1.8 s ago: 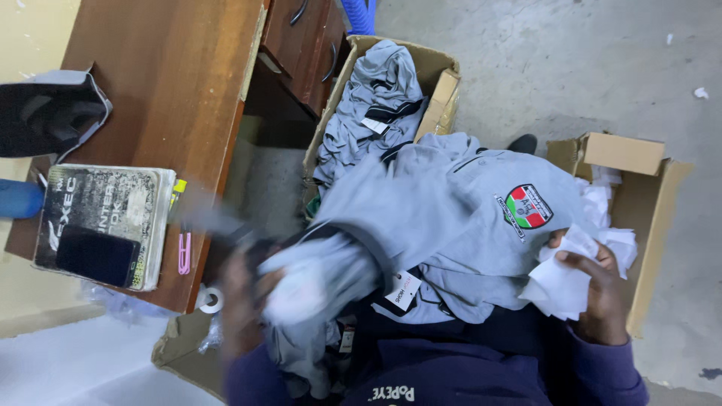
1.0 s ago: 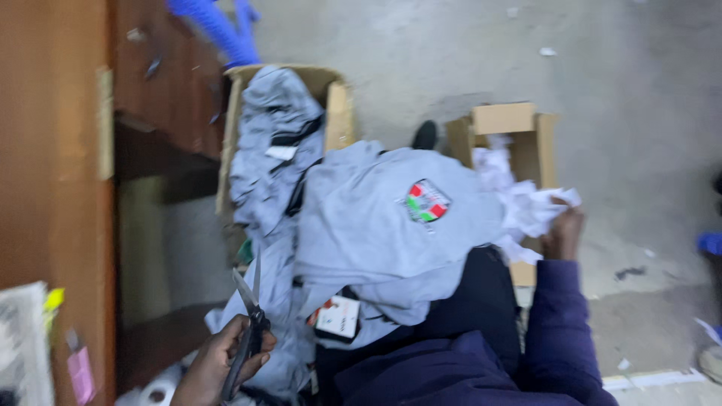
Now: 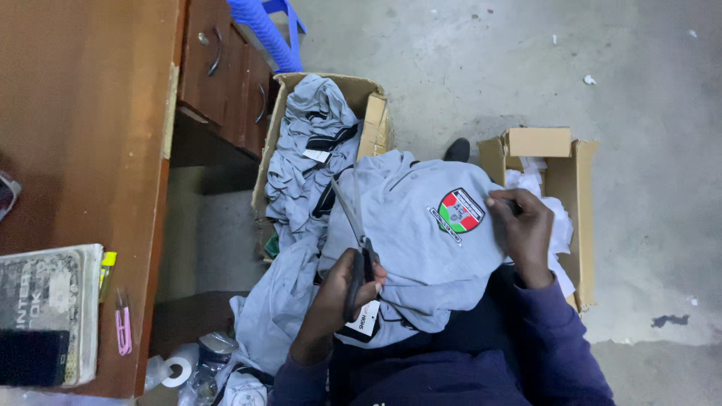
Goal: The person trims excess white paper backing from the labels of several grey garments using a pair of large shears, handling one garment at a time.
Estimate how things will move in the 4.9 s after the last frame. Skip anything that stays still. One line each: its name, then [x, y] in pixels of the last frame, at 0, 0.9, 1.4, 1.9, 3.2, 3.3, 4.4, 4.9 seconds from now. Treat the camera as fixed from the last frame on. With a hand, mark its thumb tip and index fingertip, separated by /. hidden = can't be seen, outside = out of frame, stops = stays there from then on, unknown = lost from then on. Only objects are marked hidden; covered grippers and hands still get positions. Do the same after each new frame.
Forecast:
large black-handled shears: [362, 242] [398, 269] [352, 250] [267, 256] [257, 293] [282, 266] [370, 249] [318, 229]
grey polo shirt: [423, 231] [408, 241] [403, 237] [390, 246] [421, 191] [389, 193] [365, 228] [384, 223]
white backing paper sheet: hidden hidden hidden hidden hidden hidden [421, 240] [420, 256]
left hand: [383, 288]/[376, 273] [374, 295]/[368, 279] [378, 299]/[357, 278] [325, 281]/[324, 275] [326, 321]/[312, 297] [347, 309]/[332, 276] [404, 295]/[399, 284] [371, 265]/[358, 237]
right hand: [491, 209]/[494, 203] [454, 238]/[441, 223] [376, 334]/[381, 335] [389, 298]/[391, 305] [460, 211]/[461, 227] [416, 223]/[418, 220] [413, 252]/[411, 231] [438, 253]/[434, 228]

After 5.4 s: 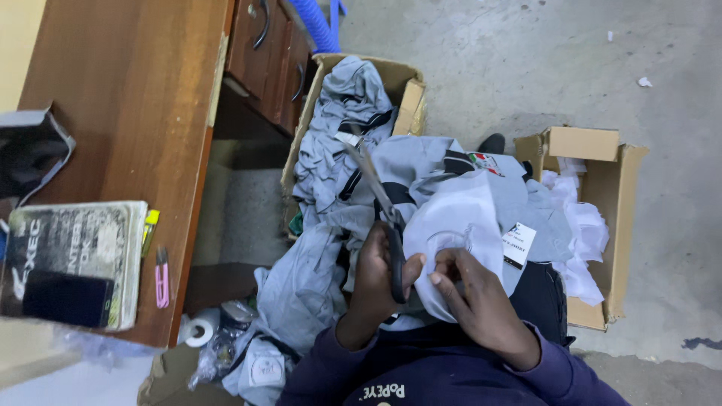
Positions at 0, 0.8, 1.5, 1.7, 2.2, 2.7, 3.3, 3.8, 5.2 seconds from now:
large black-handled shears: [390, 217] [413, 225] [394, 323] [403, 311] [431, 285] [435, 270] [411, 268] [397, 290] [439, 300]
grey polo shirt: [423, 214] [413, 220] [410, 214] [415, 214] [409, 213] [403, 215] [417, 215] [410, 213] [414, 217]
white backing paper sheet: [457, 242] [474, 218] [463, 183] [466, 183] [465, 188] [469, 203] [472, 224] [469, 254] [494, 285]
left hand: [424, 262]/[405, 246] [435, 263]/[422, 232] [377, 381]/[375, 363] [401, 367]/[391, 346] [434, 332]/[418, 315] [441, 317]/[426, 295] [406, 308]/[396, 289] [352, 318]/[357, 295] [411, 333]/[409, 306]
right hand: [436, 284]/[435, 272] [467, 238]/[461, 255] [463, 189]/[445, 195] [468, 194]/[450, 185] [471, 223]/[466, 225] [466, 250]/[465, 252] [471, 246]/[466, 245] [475, 267]/[477, 263] [499, 306]/[486, 305]

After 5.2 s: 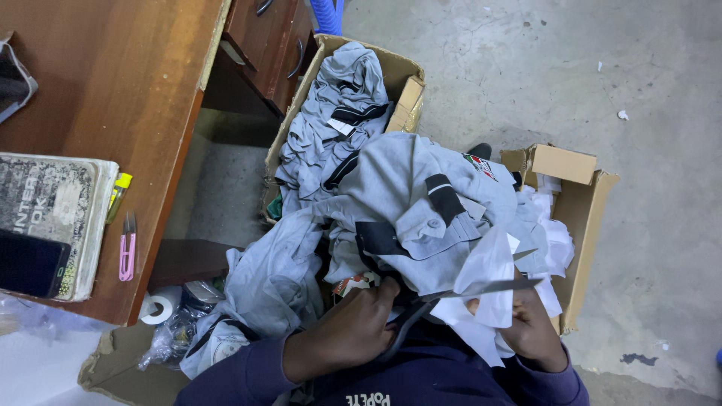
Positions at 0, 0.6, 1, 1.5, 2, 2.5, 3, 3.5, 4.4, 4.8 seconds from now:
large black-handled shears: [429, 300] [411, 283] [394, 288] [388, 303] [395, 314] [398, 308] [398, 311] [377, 299] [425, 231] [434, 244]
grey polo shirt: [412, 214] [415, 214] [417, 215] [421, 217] [419, 220] [416, 223] [415, 227] [416, 221] [410, 211] [428, 218]
white backing paper sheet: [483, 291] [488, 287] [490, 287] [497, 277] [490, 286] [484, 285] [460, 300] [479, 310] [494, 266] [497, 267]
left hand: [397, 331]/[397, 304] [359, 288]/[371, 267] [344, 289]/[357, 273] [344, 345]/[353, 313] [351, 350]/[357, 320] [356, 345]/[357, 324] [360, 351]/[357, 329] [336, 320]/[350, 304] [437, 295]/[430, 259] [444, 303]/[447, 274]
right hand: [486, 312]/[473, 310] [485, 296]/[486, 278] [476, 298]/[469, 287] [477, 297]/[485, 265] [471, 316]/[475, 312] [460, 317]/[459, 309] [431, 331]/[450, 345] [510, 320]/[474, 285] [476, 281]/[478, 260] [494, 274]/[478, 288]

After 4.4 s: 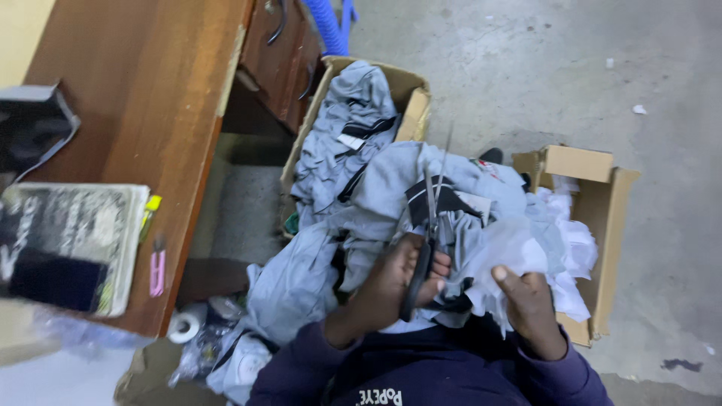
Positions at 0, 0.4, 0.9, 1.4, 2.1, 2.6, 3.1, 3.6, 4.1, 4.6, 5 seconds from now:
large black-handled shears: [431, 231] [440, 243] [420, 312] [404, 313] [417, 310] [430, 302] [443, 300] [450, 294] [407, 289] [387, 306] [367, 321]
grey polo shirt: [417, 214] [432, 221] [429, 225] [430, 226] [432, 226] [429, 227] [428, 226] [428, 225] [426, 226] [429, 223] [411, 237]
white backing paper sheet: [504, 265] [506, 262] [512, 257] [513, 260] [519, 266] [505, 268] [509, 272] [514, 275] [491, 303] [499, 278] [422, 306]
left hand: [445, 292]/[437, 258] [452, 300]/[454, 272] [388, 360]/[390, 332] [380, 360]/[383, 329] [382, 352]/[384, 330] [392, 341]/[390, 321] [416, 335]/[408, 316] [425, 329]/[412, 306] [361, 285]/[371, 277] [359, 344]/[361, 317] [330, 373]/[337, 337]
right hand: [487, 280]/[489, 260] [502, 271]/[487, 286] [499, 259]/[490, 268] [499, 267]/[495, 272] [503, 280]/[502, 281] [481, 294]/[488, 294] [482, 299]/[485, 303] [485, 303]/[491, 298] [540, 275]/[485, 263] [489, 291]/[498, 263] [418, 322]/[414, 317]

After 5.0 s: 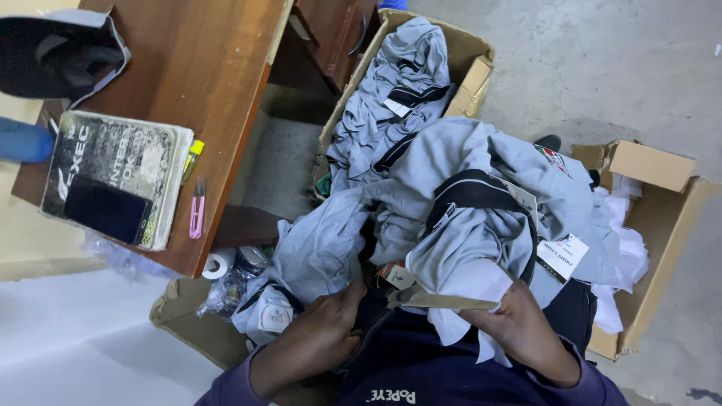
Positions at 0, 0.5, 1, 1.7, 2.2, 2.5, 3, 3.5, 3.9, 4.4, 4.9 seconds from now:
large black-handled shears: [399, 299] [399, 304] [396, 307] [458, 199] [255, 260] [307, 238] [382, 206] [455, 199] [456, 201] [444, 210] [413, 218]
grey polo shirt: [457, 220] [461, 221] [453, 220] [467, 216] [325, 251] [316, 253] stops
white backing paper sheet: [470, 299] [459, 310] [430, 318] [476, 335] [632, 299] [709, 254] [657, 253] [689, 258] hidden hidden hidden
grey polo shirt: [553, 180] [553, 180] [553, 180] [553, 180] [553, 180] [553, 180] [553, 180] [568, 201] [538, 238] [527, 244] [509, 243]
left hand: [356, 342]/[366, 309] [353, 343]/[363, 323] [353, 347]/[360, 326] [465, 261]/[434, 204] [284, 291]/[268, 251] unknown
right hand: [457, 311]/[452, 305] [452, 314]/[450, 309] [424, 319]/[423, 314] [464, 326]/[467, 328] [637, 295]/[625, 277] [696, 252]/[681, 249] [661, 247]/[655, 269] [518, 250]/[518, 242] [541, 314]/[541, 300] [566, 298]/[558, 286] [470, 287]/[460, 296]

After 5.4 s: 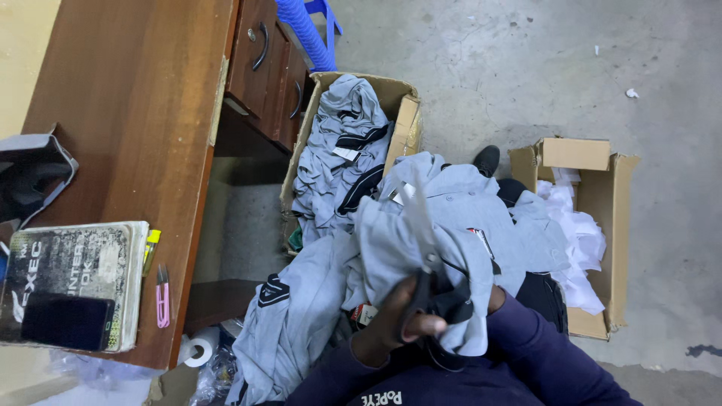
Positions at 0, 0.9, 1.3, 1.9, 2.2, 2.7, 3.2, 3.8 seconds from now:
large black-handled shears: [430, 262] [429, 231] [375, 228] [366, 223] [384, 240] [432, 254] [388, 342] [416, 317]
grey polo shirt: [423, 259] [418, 247] [434, 233] [436, 242] [431, 250] [410, 246] [418, 243] [418, 243]
white backing paper sheet: hidden [464, 228] [462, 233] [462, 241] [450, 246] [481, 224] [480, 220] [484, 234]
left hand: [441, 327]/[451, 297] [442, 286]/[422, 262] [400, 264]/[381, 243] [393, 272]/[389, 251] [403, 268]/[379, 246] [445, 305]/[429, 271] [383, 393]/[381, 364] [407, 369]/[395, 346]
right hand: [431, 305]/[431, 307] [479, 229]/[479, 239] [492, 199]/[477, 201] [472, 255]/[478, 254] [475, 259]/[488, 261] [443, 267]/[442, 286] [468, 233]/[456, 249] [473, 259]/[479, 238]

